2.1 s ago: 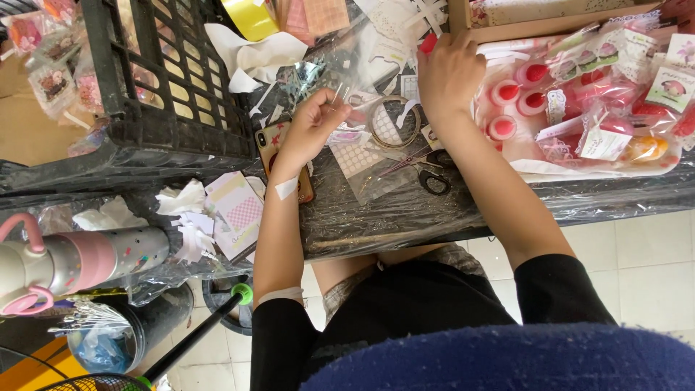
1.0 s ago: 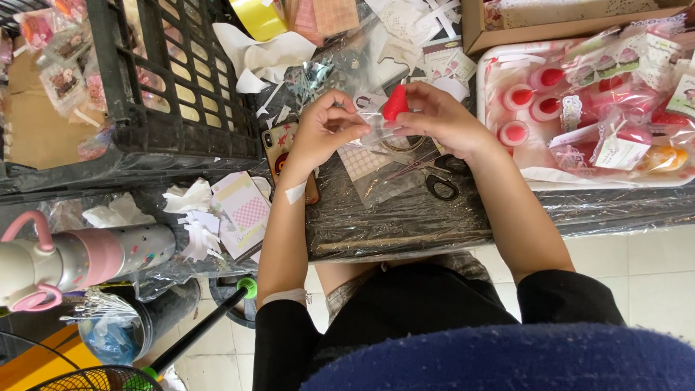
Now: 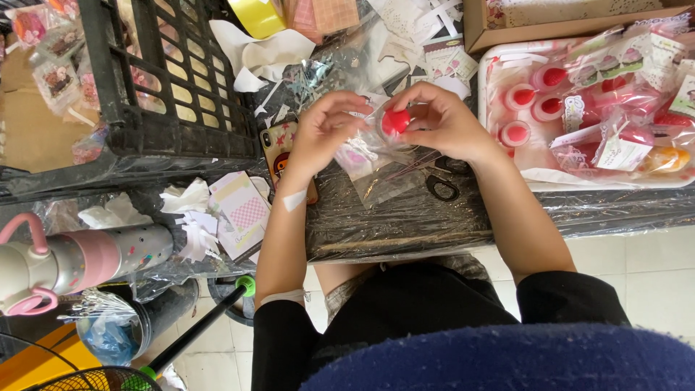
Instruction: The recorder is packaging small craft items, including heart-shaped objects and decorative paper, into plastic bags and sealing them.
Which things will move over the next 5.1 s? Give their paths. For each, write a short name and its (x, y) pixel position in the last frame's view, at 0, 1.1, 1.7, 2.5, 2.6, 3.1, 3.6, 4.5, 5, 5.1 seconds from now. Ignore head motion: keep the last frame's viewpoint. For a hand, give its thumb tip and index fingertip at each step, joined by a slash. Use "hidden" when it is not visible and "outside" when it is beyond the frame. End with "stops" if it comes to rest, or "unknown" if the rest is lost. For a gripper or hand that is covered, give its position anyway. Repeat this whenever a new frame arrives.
red heart-shaped craft piece: (395, 122) (407, 105) (403, 108) (395, 115) (394, 116) (382, 114) (374, 127) (376, 126) (370, 119) (370, 120)
clear plastic bag with decorative lace paper: (363, 141) (353, 119) (357, 119) (356, 120) (357, 121) (357, 119) (363, 129) (368, 128) (365, 119) (365, 119)
left hand: (365, 126)/(359, 102) (346, 105)/(368, 102) (352, 107)/(372, 102) (364, 140)/(365, 110) (371, 144)/(374, 101) (371, 137)/(374, 102) (379, 146)/(381, 110) (380, 149)/(383, 109) (372, 139)/(376, 100) (372, 139)/(374, 99)
right hand: (400, 139)/(399, 112) (406, 125)/(411, 95) (414, 114)/(411, 93) (412, 121)/(408, 104) (410, 121)/(409, 108) (400, 120)/(397, 110) (394, 133)/(391, 127) (394, 127)/(389, 122) (391, 123)/(387, 117) (388, 128)/(383, 120)

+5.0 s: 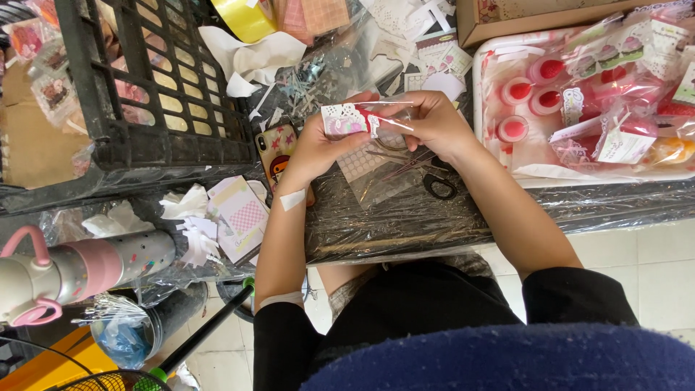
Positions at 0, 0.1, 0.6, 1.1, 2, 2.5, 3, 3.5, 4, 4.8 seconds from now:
red heart-shaped craft piece: (366, 118) (365, 119) (360, 118) (359, 116) (362, 108) (363, 111) (362, 112) (354, 100) (368, 101) (380, 118)
clear plastic bag with decorative lace paper: (361, 118) (361, 119) (355, 117) (358, 114) (358, 108) (361, 111) (360, 113) (347, 102) (367, 102) (377, 113)
left hand: (367, 138)/(371, 99) (368, 139)/(369, 98) (363, 134)/(367, 102) (360, 125)/(370, 104) (357, 123)/(362, 101) (357, 125)/(351, 92) (358, 129)/(355, 105) (352, 110)/(346, 85) (351, 112)/(350, 88) (357, 116)/(355, 112)
right hand: (387, 121)/(383, 115) (384, 127)/(379, 119) (379, 128)/(374, 112) (382, 123)/(378, 111) (387, 115)/(385, 105) (386, 120)/(385, 112) (384, 124)/(385, 115) (379, 117)/(393, 79) (384, 117)/(391, 107) (394, 99)/(397, 99)

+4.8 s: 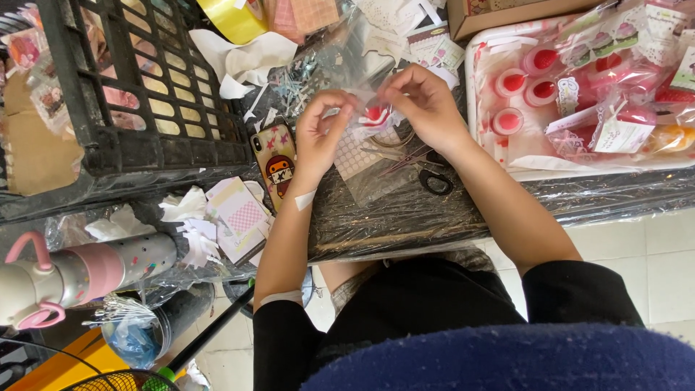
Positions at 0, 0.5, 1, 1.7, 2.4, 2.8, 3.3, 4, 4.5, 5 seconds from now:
red heart-shaped craft piece: (375, 113) (366, 108) (366, 110) (367, 114) (369, 115) (370, 114) (368, 107) (326, 142) (324, 157) (323, 157)
clear plastic bag with decorative lace paper: (371, 109) (365, 104) (366, 104) (364, 108) (367, 112) (368, 110) (366, 105) (327, 142) (323, 155) (320, 156)
left hand: (351, 112)/(349, 108) (343, 106)/(343, 104) (343, 106)/(345, 103) (333, 102)/(334, 105) (339, 104)/(340, 89) (342, 102)/(344, 95) (338, 97)/(331, 77) (307, 162)/(307, 158) (318, 185)/(316, 182) (326, 191)/(322, 187)
right hand: (388, 94)/(391, 93) (389, 96)/(387, 90) (389, 92)/(389, 86) (394, 86)/(395, 85) (384, 98)/(385, 83) (387, 93)/(388, 81) (388, 89)/(391, 77) (352, 153)/(352, 151) (352, 175)/(354, 169) (352, 179)/(355, 172)

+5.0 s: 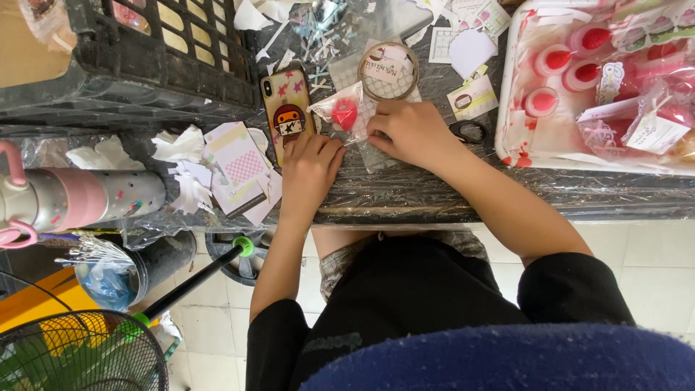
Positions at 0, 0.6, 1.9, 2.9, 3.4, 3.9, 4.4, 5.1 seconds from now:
red heart-shaped craft piece: (344, 113) (345, 118) (346, 115) (347, 132) (332, 124) (359, 44) (369, 54) (384, 74)
clear plastic bag with decorative lace paper: (342, 112) (343, 116) (343, 113) (347, 133) (333, 122) (360, 39) (371, 52) (387, 72)
left hand: (343, 151)/(339, 146) (335, 145)/(330, 145) (333, 153)/(338, 137) (326, 128)/(324, 126) (310, 119)/(310, 116) (337, 41)/(338, 41) (341, 48)/(347, 41) (362, 64)/(366, 60)
right hand: (372, 142)/(377, 135) (368, 140)/(376, 137) (368, 147)/(370, 137) (357, 126)/(359, 118) (422, 43)/(424, 40) (456, 19)/(463, 13) (435, 38)/(439, 27) (403, 75)/(405, 43)

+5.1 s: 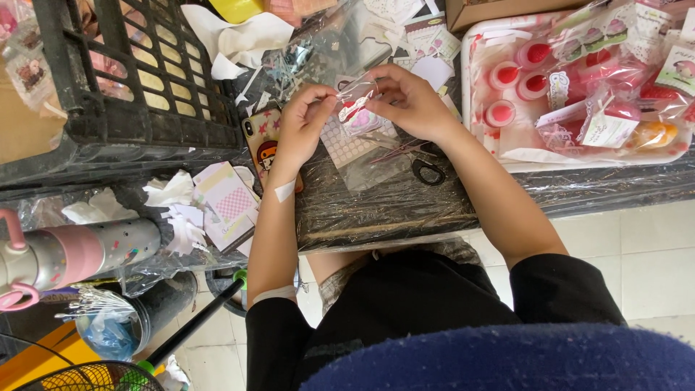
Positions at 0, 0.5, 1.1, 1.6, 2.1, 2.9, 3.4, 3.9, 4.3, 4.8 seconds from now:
red heart-shaped craft piece: (353, 106) (357, 117) (355, 117) (361, 111) (358, 117) (349, 119) (353, 120) (352, 123) (349, 122) (353, 108)
clear plastic bag with decorative lace paper: (355, 104) (359, 115) (356, 115) (361, 111) (360, 114) (352, 117) (351, 119) (350, 120) (354, 118) (352, 103)
left hand: (331, 99)/(335, 95) (341, 110)/(345, 104) (339, 106)/(341, 90) (348, 112)/(342, 80) (344, 106)/(347, 92) (366, 147)/(345, 77) (364, 147)/(356, 82) (365, 145)/(359, 89) (363, 129)/(353, 110) (348, 98)/(333, 91)
right hand: (370, 107)/(368, 78) (373, 96)/(373, 93) (372, 98)/(366, 95) (377, 95)/(379, 72) (383, 87)/(376, 76) (380, 112)/(370, 93) (378, 117)/(365, 104) (374, 125)/(367, 114) (382, 121)/(377, 108) unknown

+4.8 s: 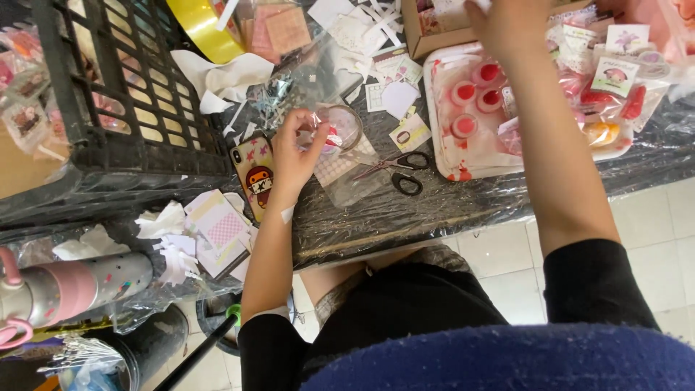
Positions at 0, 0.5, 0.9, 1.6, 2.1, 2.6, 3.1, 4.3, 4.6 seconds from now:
red heart-shaped craft piece: (330, 135) (323, 141) (323, 141) (335, 140) (331, 146) (335, 148) (334, 165) (340, 162) (340, 164)
clear plastic bag with decorative lace paper: (329, 130) (326, 135) (327, 137) (333, 134) (333, 141) (335, 143) (334, 158) (341, 157) (341, 158)
white lace ribbon piece: hidden hidden (395, 34) (390, 77) (390, 77) (390, 77) (390, 77) (390, 77) (393, 149)
left hand: (325, 126)/(311, 121) (314, 122)/(314, 119) (310, 124)/(311, 120) (302, 128)/(303, 133) (320, 137)/(316, 125) (319, 137)/(319, 128) (320, 148)/(320, 147) (326, 151)/(324, 134) (327, 153)/(325, 137)

